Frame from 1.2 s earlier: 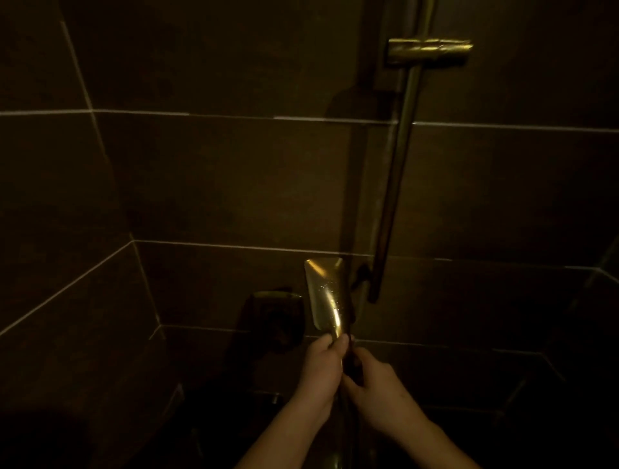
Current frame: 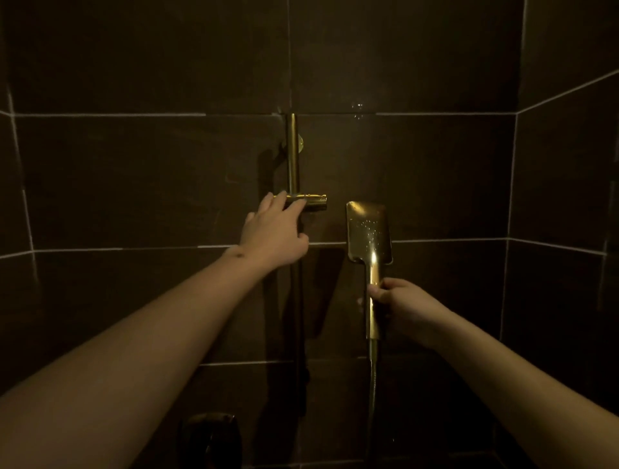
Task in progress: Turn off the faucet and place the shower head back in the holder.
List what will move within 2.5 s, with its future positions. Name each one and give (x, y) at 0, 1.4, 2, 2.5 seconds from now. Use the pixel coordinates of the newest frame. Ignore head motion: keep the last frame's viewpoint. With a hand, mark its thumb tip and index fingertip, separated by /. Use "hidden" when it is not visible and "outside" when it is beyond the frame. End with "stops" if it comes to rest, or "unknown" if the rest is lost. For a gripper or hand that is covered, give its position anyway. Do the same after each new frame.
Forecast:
metal handheld shower head: (371, 256) (322, 108) (313, 112) (320, 120)
left hand: (304, 233)/(303, 195) (319, 238)/(300, 189) (315, 241)/(300, 190) (312, 244)/(299, 191)
right hand: (369, 288)/(362, 288) (323, 136)/(319, 135) (313, 140)/(307, 142) (318, 150)/(312, 150)

